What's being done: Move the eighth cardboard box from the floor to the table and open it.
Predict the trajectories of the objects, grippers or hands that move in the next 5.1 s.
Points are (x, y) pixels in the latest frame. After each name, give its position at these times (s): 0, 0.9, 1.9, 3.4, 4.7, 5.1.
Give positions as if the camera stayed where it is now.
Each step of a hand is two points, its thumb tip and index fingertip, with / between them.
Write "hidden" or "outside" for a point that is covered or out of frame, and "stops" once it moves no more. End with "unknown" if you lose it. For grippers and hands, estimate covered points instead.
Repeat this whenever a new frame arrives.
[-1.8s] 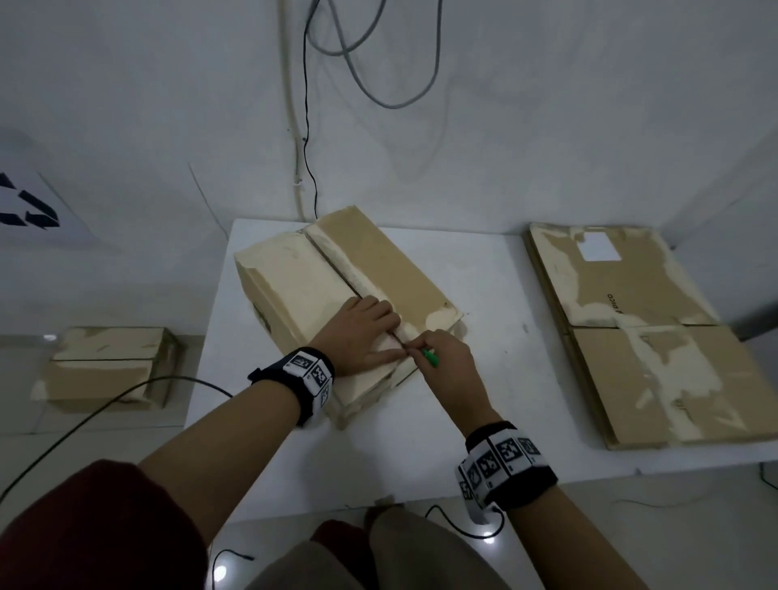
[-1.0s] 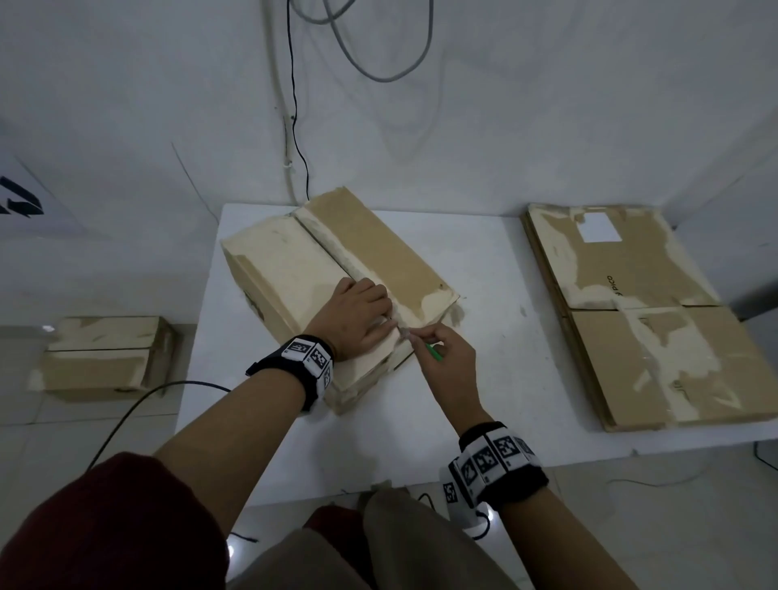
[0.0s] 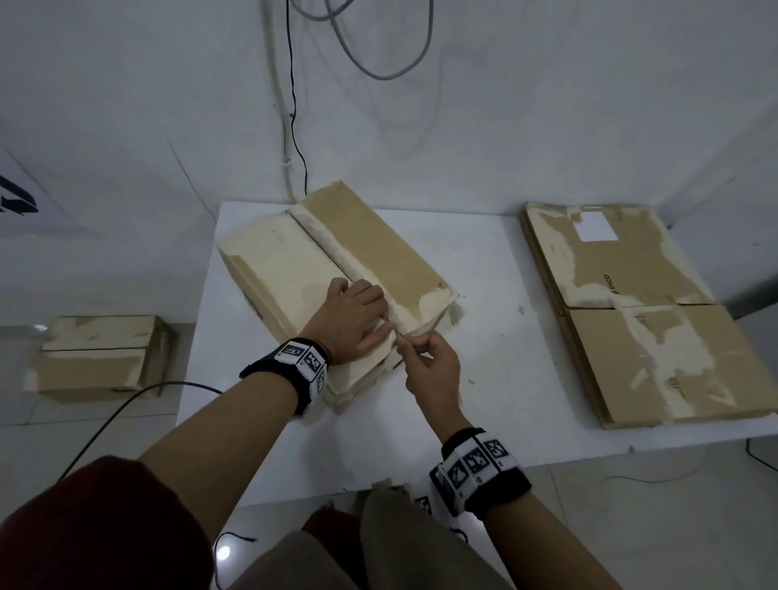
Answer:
brown cardboard box: (337, 283) (334, 294) (334, 295) (373, 318) (349, 322) (349, 299)
green-handled knife: (421, 350) (418, 385) (407, 375) (478, 312) (467, 311) (478, 331)
left hand: (391, 320)/(375, 320) (392, 345)/(381, 299) (385, 325)/(364, 312) (346, 323)/(358, 303) (437, 362)/(421, 309) (431, 316)/(433, 271)
right hand: (404, 338)/(409, 352) (408, 372)/(409, 369) (396, 363)/(406, 375) (478, 304)/(476, 311) (450, 316)/(451, 316) (471, 328)/(468, 335)

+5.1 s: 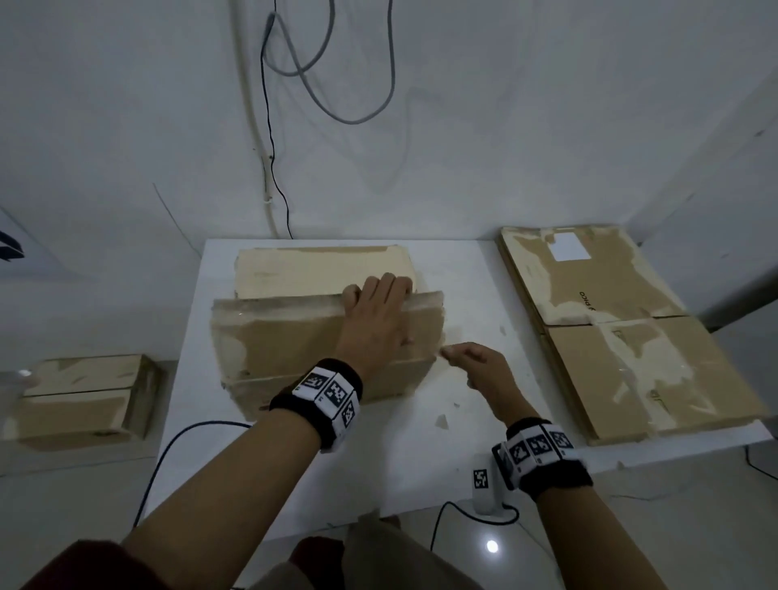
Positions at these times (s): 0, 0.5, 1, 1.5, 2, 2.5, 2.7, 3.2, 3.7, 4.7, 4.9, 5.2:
brown cardboard box: (326, 328) (325, 346) (328, 348) (323, 340) (323, 342) (325, 335) (329, 329) (335, 332) (333, 334) (322, 333) (321, 316) (295, 315)
green-handled knife: (450, 354) (461, 319) (438, 296) (432, 289) (432, 285) (455, 309) (459, 342) (469, 354) stops
left hand: (407, 341)/(406, 298) (408, 403)/(388, 368) (403, 319)/(387, 318) (376, 274)/(371, 274) (376, 281)/(363, 279) (378, 251)/(366, 253) (361, 224)/(363, 237) (318, 258)/(288, 225) (312, 247)/(282, 227) (228, 372)/(240, 338) (244, 336)/(241, 335) (146, 357)/(140, 362)
right hand: (448, 351)/(446, 358) (462, 315)/(457, 314) (428, 295)/(425, 293) (419, 289)/(423, 290) (420, 283)/(421, 285) (453, 308)/(456, 311) (457, 349)/(460, 344) (373, 252)/(385, 226) (354, 251)/(386, 228) (376, 407)/(392, 358) (375, 395)/(390, 373) (333, 345)/(351, 329)

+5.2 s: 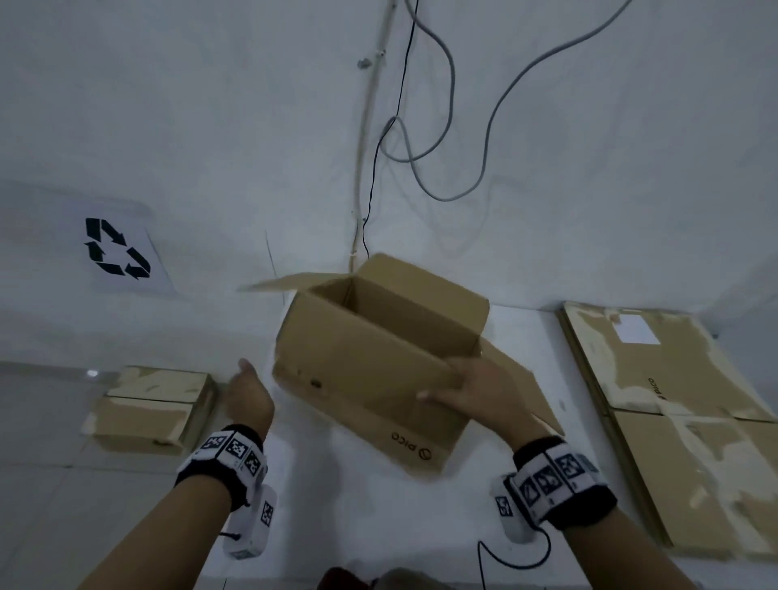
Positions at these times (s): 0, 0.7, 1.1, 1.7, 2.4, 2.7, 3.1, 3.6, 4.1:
brown cardboard box: (383, 359) (412, 352) (416, 354) (406, 362) (400, 354) (396, 341) (382, 412) (379, 410) (374, 410)
left hand: (247, 376)/(238, 381) (349, 279)/(368, 280) (443, 347)/(368, 293) (363, 379)/(356, 397) (411, 306)/(369, 292) (417, 352)/(373, 303) (354, 381)/(352, 389) (327, 414)/(298, 388) (364, 491)/(358, 451)
right hand: (415, 391)/(429, 380) (442, 338)/(453, 350) (464, 331)/(457, 348) (437, 346)/(453, 342) (437, 346)/(463, 322) (423, 311)/(439, 297) (389, 390)/(416, 363) (451, 420)/(490, 404) (395, 486)/(405, 450)

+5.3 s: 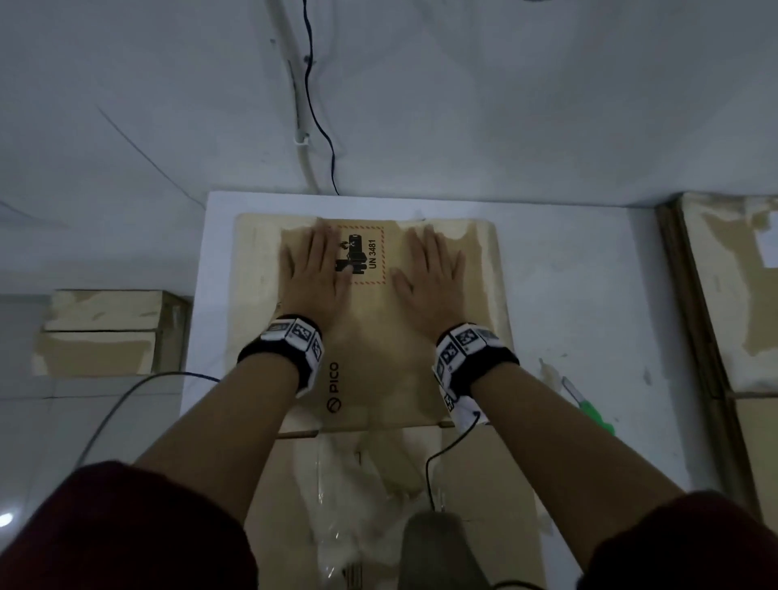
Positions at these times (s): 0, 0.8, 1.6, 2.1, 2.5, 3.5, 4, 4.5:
brown cardboard box: (377, 414) (365, 415) (393, 461) (516, 417) (735, 380) outside (749, 262) (749, 262)
left hand: (347, 267)/(331, 231) (290, 430)/(249, 395) (273, 487)/(266, 473) (422, 450)/(402, 428) (714, 377)/(677, 360) (757, 366)/(719, 347) (701, 396)/(706, 373) unknown
right hand: (397, 270)/(415, 234) (478, 414)/(509, 381) (536, 465)/(541, 434) (750, 450)/(757, 413) outside outside outside unknown

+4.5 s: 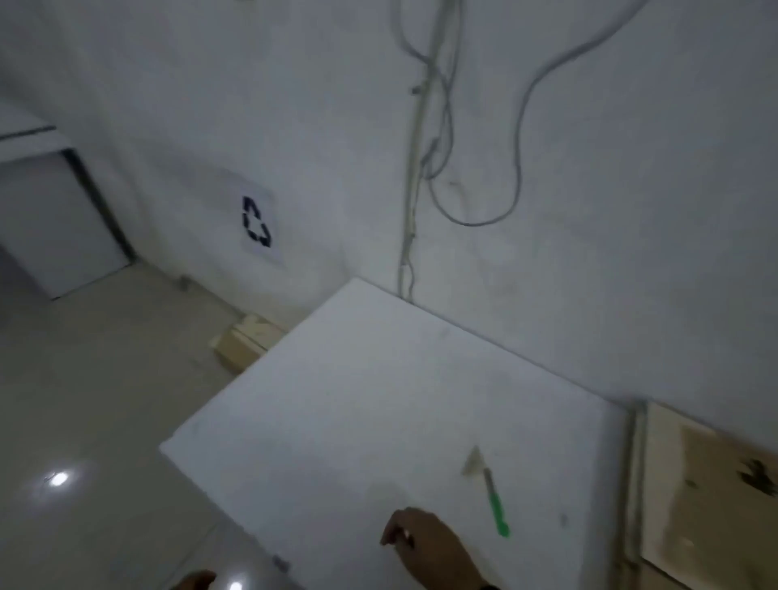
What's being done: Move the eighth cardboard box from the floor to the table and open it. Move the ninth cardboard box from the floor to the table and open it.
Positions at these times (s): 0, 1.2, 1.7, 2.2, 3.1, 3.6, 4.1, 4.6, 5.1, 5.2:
brown cardboard box: (246, 342) (246, 342) (246, 342) (246, 342) (230, 335) (191, 270) (211, 239) (254, 253) (328, 351) (333, 353)

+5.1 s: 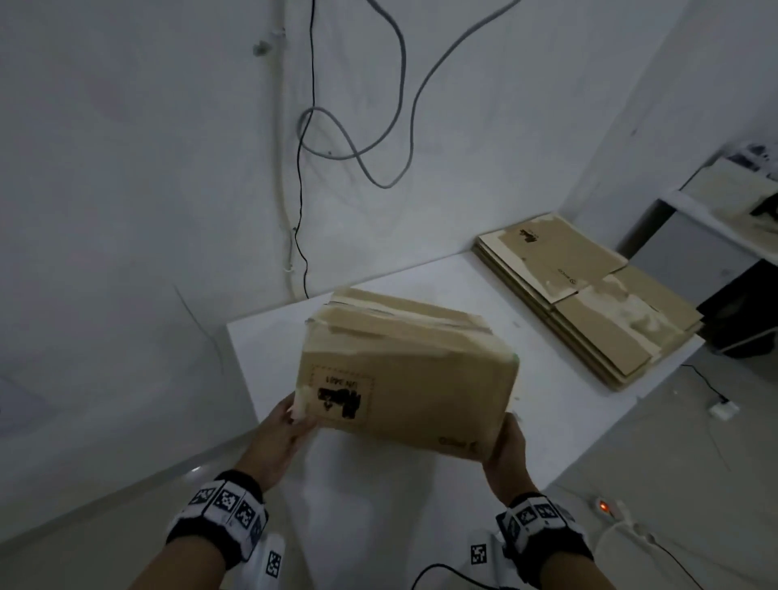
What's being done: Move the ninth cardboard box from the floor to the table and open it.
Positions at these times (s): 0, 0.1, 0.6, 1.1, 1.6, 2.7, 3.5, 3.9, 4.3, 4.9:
brown cardboard box: (405, 375) (399, 375) (396, 385) (408, 380) (401, 395) (401, 389) (411, 388) stops
green-handled knife: (504, 351) (504, 351) (490, 348) (489, 317) (368, 333) (347, 347) (440, 377) (485, 390) (494, 390) (516, 380)
left hand: (315, 419)/(314, 395) (312, 400)/(316, 390) (323, 366)/(272, 376) (332, 368)/(295, 366) (329, 377)/(320, 348) (327, 371)/(322, 353) (435, 385)/(420, 378) (437, 386)/(427, 382) (481, 407)/(462, 393) (482, 397)/(463, 393)
right hand: (496, 415)/(494, 432) (493, 410)/(475, 415) (492, 363)/(494, 346) (490, 325)/(493, 326) (369, 335)/(364, 334) (355, 342)/(359, 354) (440, 378)/(437, 382) (484, 394)/(478, 401) (489, 393)/(485, 395) (513, 381)/(513, 382)

